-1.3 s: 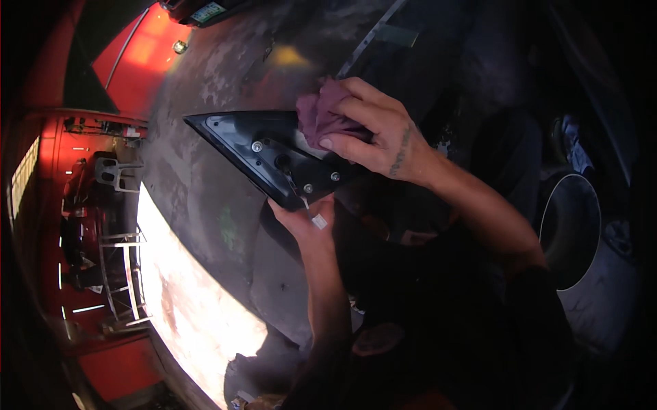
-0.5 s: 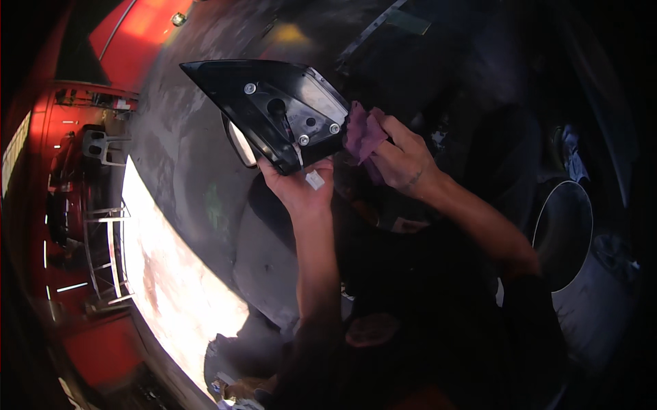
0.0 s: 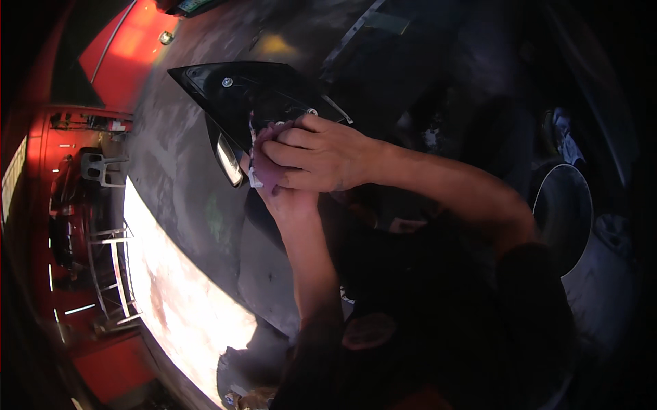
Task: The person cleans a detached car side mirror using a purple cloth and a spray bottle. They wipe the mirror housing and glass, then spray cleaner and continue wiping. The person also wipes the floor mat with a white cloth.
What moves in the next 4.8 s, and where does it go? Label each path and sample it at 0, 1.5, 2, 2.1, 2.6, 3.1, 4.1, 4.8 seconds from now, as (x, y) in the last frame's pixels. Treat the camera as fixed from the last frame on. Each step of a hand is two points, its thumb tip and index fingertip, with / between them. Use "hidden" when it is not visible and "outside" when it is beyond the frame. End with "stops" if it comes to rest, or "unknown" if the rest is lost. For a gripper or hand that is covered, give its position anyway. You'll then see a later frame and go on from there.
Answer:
maroon and black car side mirror: (251, 113) (240, 137) (236, 141) (243, 141) (251, 146) (254, 152) (261, 153) (259, 169)
purple cloth: (267, 159) (273, 129) (243, 99) (269, 125) (242, 81) (248, 103) (258, 84) (335, 131)
left hand: (246, 153)/(271, 128) (245, 173)/(265, 145) (256, 171)/(271, 154) (262, 171)/(272, 154) (273, 177)/(280, 162) (279, 183)/(282, 169) (277, 190)/(290, 168) (256, 199)/(265, 179)
right hand: (304, 174)/(288, 172) (302, 134)/(283, 127) (278, 161)/(269, 160) (311, 201)/(304, 197) (276, 89)/(264, 85) (283, 120)/(263, 115) (283, 93)/(280, 82) (358, 156)/(327, 131)

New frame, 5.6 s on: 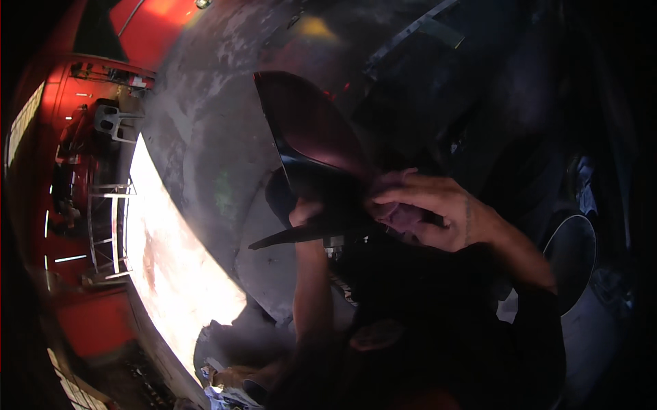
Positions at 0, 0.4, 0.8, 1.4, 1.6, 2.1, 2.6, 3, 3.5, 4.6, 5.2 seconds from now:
maroon and black car side mirror: (316, 154) (331, 140) (345, 137) (352, 139) (350, 138) (353, 149) (377, 159) (408, 172) (397, 175) (341, 154) (368, 123)
purple cloth: (395, 207) (358, 154) (366, 159) (382, 132) (384, 160) (375, 154) (341, 68) (368, 90) (340, 84) (391, 149) (412, 115)
left hand: (303, 203)/(323, 165) (338, 201)/(339, 156) (343, 197)/(352, 163) (348, 203)/(354, 168) (348, 203)/(353, 167) (352, 213)/(360, 173) (361, 222)/(371, 182) (376, 227)/(382, 190) (366, 228)/(374, 182) (339, 209)/(357, 186) (353, 227)/(312, 155)
right hand: (409, 223)/(382, 201) (404, 186)/(374, 169) (415, 189)/(367, 191) (427, 152)/(388, 135) (432, 184)/(388, 180) (408, 186)/(367, 149) (355, 66)/(344, 57) (372, 83)/(359, 79) (351, 79)/(333, 79) (407, 134)/(373, 125) (418, 115)/(386, 96)

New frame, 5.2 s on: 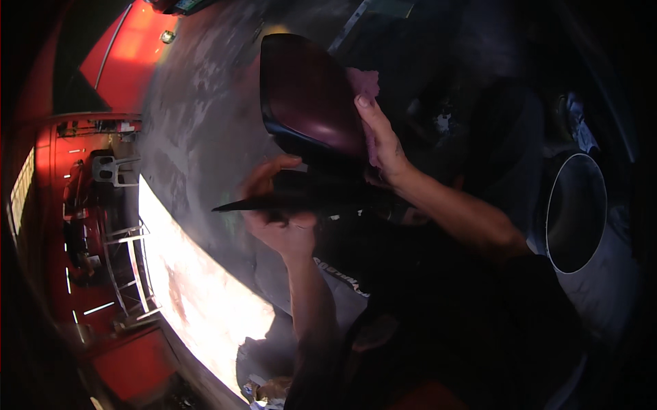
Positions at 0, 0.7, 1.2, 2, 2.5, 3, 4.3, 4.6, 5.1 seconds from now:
maroon and black car side mirror: (316, 118) (267, 141) (264, 154) (241, 170) (262, 176) (272, 200) (261, 132) (261, 124) (317, 100)
purple cloth: (364, 97) (277, 196) (269, 221) (249, 185) (287, 133) (257, 160) (431, 152) (434, 176) (406, 177)
left hand: (312, 219)/(272, 162) (212, 231)/(236, 210) (222, 254)/(242, 229) (198, 247)/(225, 235) (212, 228)/(232, 232) (201, 248)/(231, 247) (204, 206)/(222, 200) (216, 201)/(233, 188) (237, 174)/(254, 148)
right hand: (367, 96)/(337, 86) (295, 197)/(286, 209) (276, 231)/(260, 218) (278, 184)/(249, 171) (297, 142)/(281, 123) (255, 145)/(234, 136) (438, 165)/(429, 155) (435, 140)/(413, 134) (371, 160)/(352, 120)

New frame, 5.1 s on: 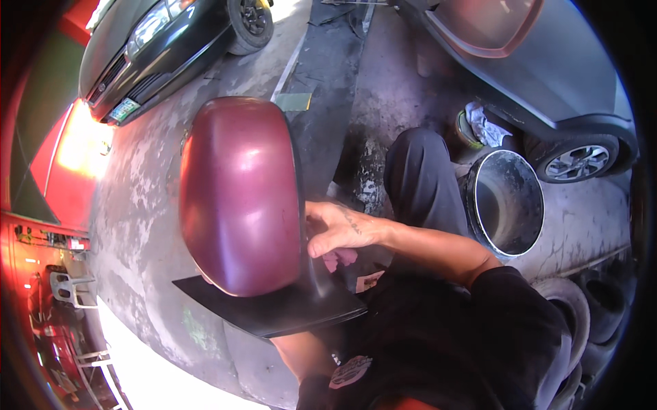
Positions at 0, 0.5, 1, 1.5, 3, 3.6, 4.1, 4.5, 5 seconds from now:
maroon and black car side mirror: (248, 213) (262, 194) (192, 231) (186, 248) (169, 248) (182, 243) (175, 253) (176, 265) (175, 260)
purple cloth: (339, 256) (334, 237) (307, 169) (342, 116) (521, 139) (497, 210) hidden hidden hidden
long dark mat board: (326, 92) (326, 92) (326, 92) (326, 92) (326, 92) (326, 92) (326, 92) (310, 109) (309, 119)
left hand: (197, 291)/(206, 266) (205, 274)/(224, 238) (222, 277)/(221, 257) (223, 283)/(221, 266) (203, 265)/(207, 247) (214, 276)/(217, 256) (213, 282)/(214, 255) (211, 298)/(209, 273) (211, 293)/(211, 272)
right hand: (304, 253)/(281, 223) (307, 238)/(291, 189) (286, 134)/(295, 129) (315, 95)/(314, 93) (518, 115)/(520, 106) (498, 197)/(497, 194) (405, 112)/(402, 96) (343, 127)/(351, 126) (334, 146)/(342, 142)

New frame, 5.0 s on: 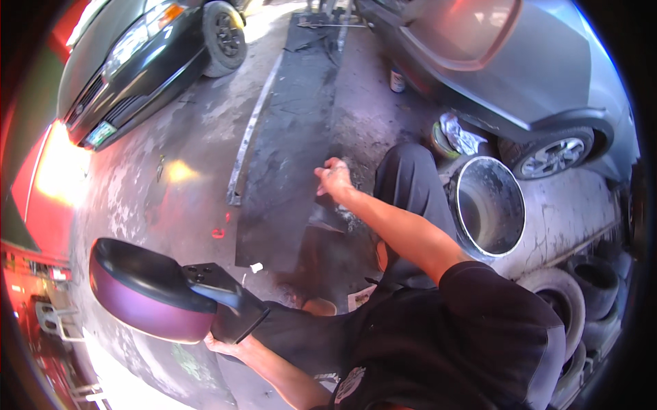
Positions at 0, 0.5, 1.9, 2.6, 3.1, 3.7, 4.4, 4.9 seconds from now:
maroon and black car side mirror: (164, 294) (153, 305) (157, 310) (156, 327) (155, 324) (150, 328) (149, 314) (141, 315)
white cloth: (460, 135) (460, 135) (263, 153) (284, 88) (275, 111) (291, 142) (308, 102) (324, 64)
long dark mat board: (291, 143) (305, 157) stops
left hand: (205, 326)/(202, 304) (194, 315)/(194, 294) (195, 343)/(193, 319) (203, 350)/(202, 325) (198, 353)/(194, 329) (194, 354)/(190, 338) (193, 341)/(190, 323) (192, 338)/(191, 321)
right hand: (315, 168)/(322, 164) (399, 118)/(399, 110) (291, 167)/(275, 157) (290, 111)/(284, 105) (286, 136)/(281, 125) (307, 169)/(296, 155) (320, 126)/(313, 114) (323, 79)/(326, 72)

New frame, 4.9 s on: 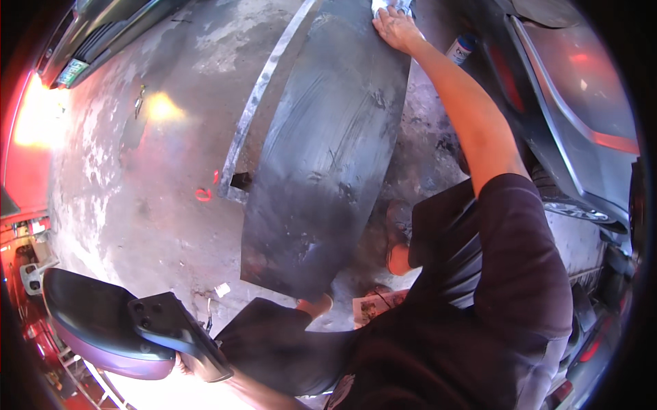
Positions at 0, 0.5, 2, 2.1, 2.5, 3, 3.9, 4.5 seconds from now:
maroon and black car side mirror: (121, 328) (121, 319) (129, 308) (124, 302) (132, 323) (130, 336) stops
white cloth: (392, 8) (318, 165) (296, 61) (268, 138) (361, 70) (316, 228) (239, 175) (306, 293)
left hand: (180, 347)/(175, 324) (181, 340)/(175, 316) (203, 323)/(183, 321) (186, 338)/(180, 320) (183, 359)/(181, 333) (181, 366)/(173, 342) (181, 363)/(172, 346) (180, 365)/(171, 339)
right hand: (376, 24)/(381, 16) (355, 171)/(332, 167) (328, 98)/(310, 83) (316, 158)/(297, 149) (356, 105)/(334, 92) (339, 205)/(321, 202) (265, 195)/(244, 184) (337, 265)/(322, 270)

